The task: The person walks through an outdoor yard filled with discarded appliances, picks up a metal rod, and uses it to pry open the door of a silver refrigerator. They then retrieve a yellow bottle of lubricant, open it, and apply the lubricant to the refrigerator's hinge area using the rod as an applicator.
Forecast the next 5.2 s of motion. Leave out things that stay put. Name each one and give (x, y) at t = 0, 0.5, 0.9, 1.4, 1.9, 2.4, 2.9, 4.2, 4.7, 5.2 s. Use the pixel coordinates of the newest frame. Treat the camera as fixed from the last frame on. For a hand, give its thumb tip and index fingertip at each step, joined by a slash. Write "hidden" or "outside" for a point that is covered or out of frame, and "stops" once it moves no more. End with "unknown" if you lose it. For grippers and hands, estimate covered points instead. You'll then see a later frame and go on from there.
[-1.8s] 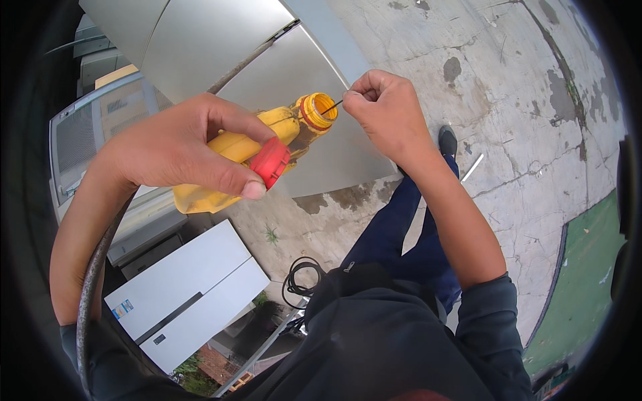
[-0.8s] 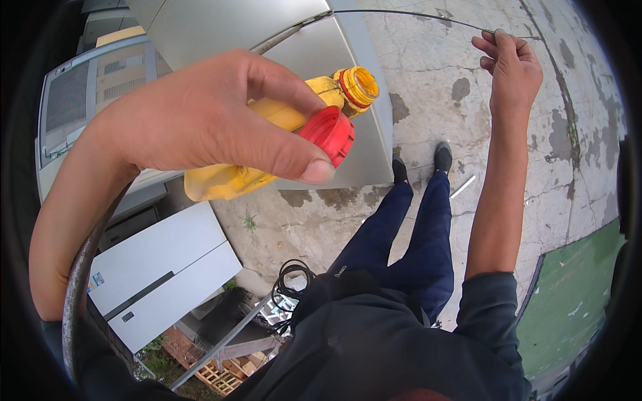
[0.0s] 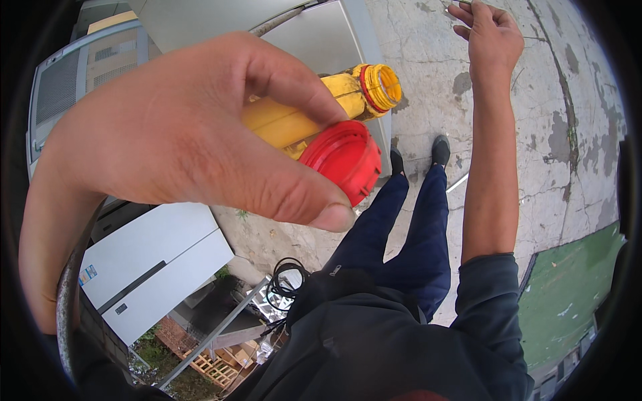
yellow plastic oil jug: (291, 122) (290, 123) (290, 123) (293, 125) (293, 130) (295, 137) (295, 135) (306, 138) (305, 135) (305, 129)
red bottle cap: (341, 162) (340, 163) (337, 159) (331, 162) (329, 171) (325, 178) (325, 178) (320, 194) (313, 195) (310, 195)
thin black applicator stick: (448, 6) (447, 6) (430, 13) (388, 19) (387, 18) (389, 16) (387, 13) (387, 20) (386, 12) (391, 10)
left hand: (317, 229)/(323, 143) (312, 231)/(326, 143) (315, 230)/(326, 137) (315, 233)/(325, 139) (311, 242)/(324, 146) (308, 246)/(319, 155) (303, 246)/(321, 157) (301, 255)/(327, 168) (287, 260)/(327, 171) (282, 256)/(317, 170)
right hand: (478, 3)/(471, 3) (468, 5)/(458, 8) (446, 18)/(445, 23) (417, 45)/(423, 46) (421, 41)/(425, 42) (423, 39)/(428, 37) (427, 34)/(429, 32) (417, 51)/(426, 53) (417, 39)/(423, 37) (428, 36)/(432, 35)

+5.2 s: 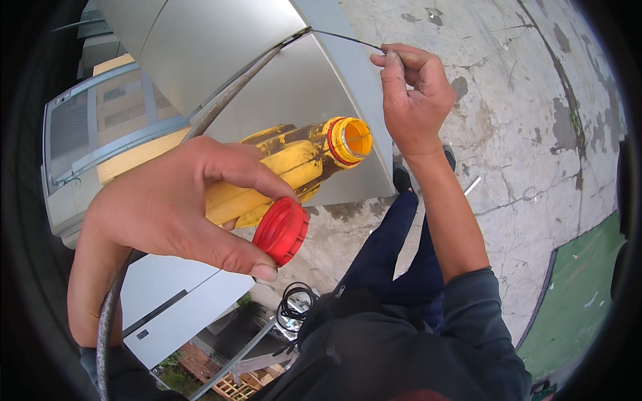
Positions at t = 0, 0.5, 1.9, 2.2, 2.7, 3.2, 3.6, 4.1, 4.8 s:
yellow plastic oil jug: (273, 175) (278, 170) (268, 180) (263, 179) (256, 181) (248, 170) (246, 169) (250, 165) (255, 165)
red bottle cap: (282, 232) (276, 232) (283, 219) (290, 220) (286, 217) (296, 172) (292, 156) (295, 167) (294, 175)
thin black applicator stick: (351, 39) (357, 43) (461, 157) (367, 141) (346, 132) (442, 84) (431, 37) (381, 21) (372, 20)
left hand: (261, 282)/(288, 209) (259, 286)/(285, 208) (277, 266)/(288, 197) (290, 264)/(289, 199) (293, 261)/(288, 196) (300, 222)/(289, 157) (294, 201)/(282, 145) (295, 219)/(290, 155) (293, 230)/(290, 161)
right hand: (392, 57)/(396, 55) (393, 62)/(399, 63) (569, 181)/(559, 176) (397, 138)/(398, 135) (352, 128)/(359, 127) (550, 87)/(544, 92) (536, 64)/(530, 66) (450, 18)/(450, 23) (439, 18)/(440, 21)

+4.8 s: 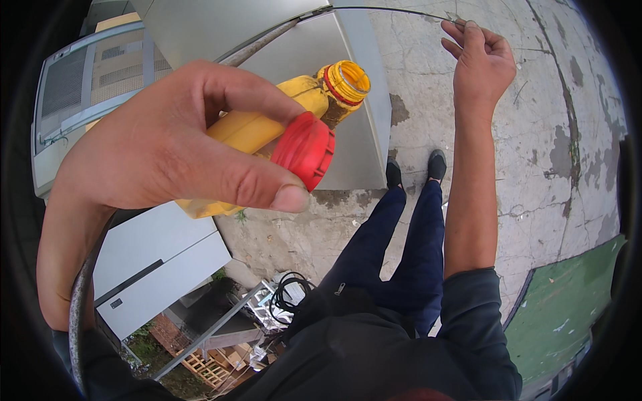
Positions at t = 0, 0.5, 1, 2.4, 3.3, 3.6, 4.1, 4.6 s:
yellow plastic oil jug: (261, 135) (267, 132) (268, 130) (283, 131) (287, 132) (281, 128) (297, 120) (285, 124)
red bottle cap: (304, 152) (301, 152) (298, 153) (293, 155) (285, 155) (261, 160) (277, 195) (179, 101)
thin black applicator stick: (401, 10) (401, 12) (402, 11) (396, 17) (395, 26) (402, 26) (415, 31) (456, 73)
left hand: (298, 215)/(299, 136) (293, 215)/(298, 135) (299, 217)/(297, 136) (297, 213)/(292, 131) (285, 203)/(290, 131) (261, 220)/(281, 135) (255, 265)/(299, 165) (117, 162)/(237, 97)
right hand: (470, 24)/(469, 27) (465, 24)/(465, 29) (468, 26)/(467, 29) (450, 29)/(447, 33) (438, 50)/(441, 51) (447, 53)/(448, 54) (471, 68)/(470, 67) (511, 117)/(508, 116)

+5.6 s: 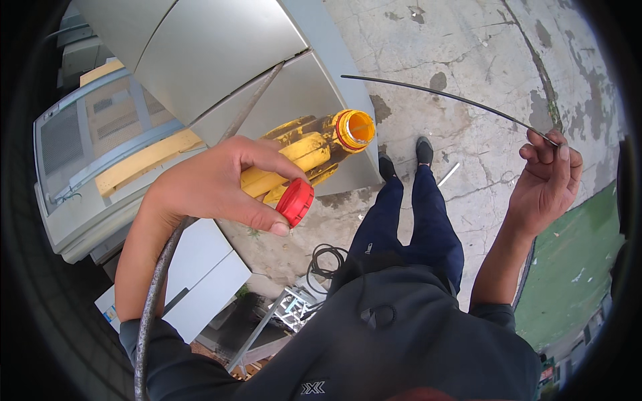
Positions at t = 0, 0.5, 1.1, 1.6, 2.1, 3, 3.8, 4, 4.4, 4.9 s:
yellow plastic oil jug: (289, 160) (297, 157) (292, 140) (180, 20) (136, 172) (333, 302) (299, 311) (297, 314) (272, 284) (232, 252)
red bottle cap: (295, 203) (293, 194) (253, 106) (72, 22) (97, 173) (314, 297) (288, 319) (286, 318) (260, 281) (224, 250)
thin black applicator stick: (456, 97) (409, 117) hidden hidden hidden hidden hidden hidden hidden hidden
long metal pry bar: (173, 243) (173, 243) (155, 247) (39, 233) (555, 48) (493, 156) (487, 186) (485, 192) (482, 203) (482, 203)
silver refrigerator middle door: (216, 52) (216, 52) (216, 52) (216, 52) (216, 52) (216, 52) (199, 63) (202, 48) (169, 89) outside
left hand: (280, 241)/(302, 184) (280, 227)/(301, 177) (238, 124)/(278, 85) unknown
right hand: (564, 152)/(558, 146) (468, 121)/(466, 117) (162, 339)/(137, 327) (65, 285)/(72, 242) unknown

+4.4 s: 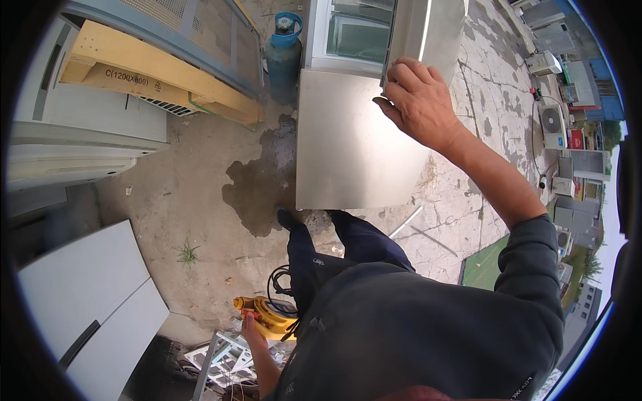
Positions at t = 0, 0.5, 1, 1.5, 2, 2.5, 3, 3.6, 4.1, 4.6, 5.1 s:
yellow plastic oil jug: (271, 318) (237, 267) (284, 294) (291, 285) (314, 278) (329, 296) (324, 287) (325, 288) (321, 281) (319, 289) (328, 301)
red bottle cap: (250, 315) (223, 264) (257, 294) (269, 280) (297, 280) (313, 294) (308, 288) (310, 289) (306, 282) (303, 292) (311, 305)
silver refrigerator middle door: (429, 40) (503, 88) (506, 89) (523, 100) (520, 74) (519, 65) (522, 70) (516, 71) (520, 71) (433, 74) (418, 65)
left hand: (249, 314)/(250, 309) (230, 267)/(222, 260) (261, 294)/(255, 289) (274, 280)/(268, 277) (303, 281)/(293, 277) (317, 293)/(310, 291) (313, 288)/(306, 286) (314, 288)/(307, 286) (311, 281)/(306, 279) (307, 291)/(299, 289) (315, 303)/(308, 302)
right hand: (387, 99)/(397, 96) (553, 151)/(551, 167) (553, 145)/(550, 147) (543, 152)/(559, 137) (567, 148)/(569, 139) (568, 140)/(569, 139) (577, 155)/(579, 151) (566, 145)/(564, 141) (567, 167)/(573, 150) (339, 52)/(341, 49) (296, 50)/(295, 45)

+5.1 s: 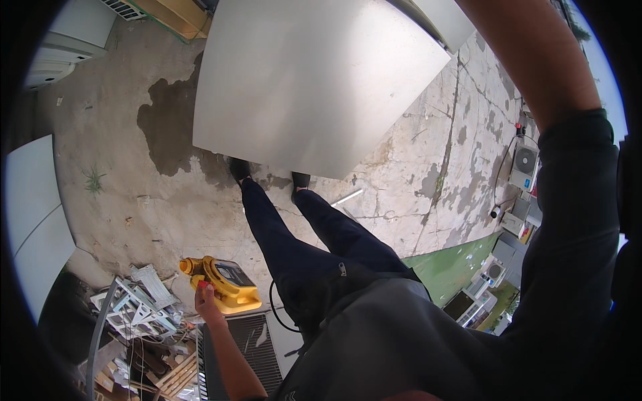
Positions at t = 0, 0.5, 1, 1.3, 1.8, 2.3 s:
yellow plastic oil jug: (226, 286) (224, 273) (238, 280) (244, 292) (248, 281) (214, 266)
red bottle cap: (205, 286) (203, 270) (216, 276) (221, 287) (224, 281) (198, 263)
silver refrigerator middle door: (441, 20) (590, 158) (527, 106) (528, 103) (529, 102) (531, 116)
left hand: (208, 285)/(202, 280) (209, 271)/(203, 264) (224, 278)/(218, 272) (227, 287)/(221, 281) (231, 280)/(224, 273) (206, 266)/(196, 256)
right hand: outside (586, 229)/(602, 217) (553, 186)/(547, 183) (553, 172)/(545, 171) (555, 175)/(548, 174) (556, 180)/(547, 181)

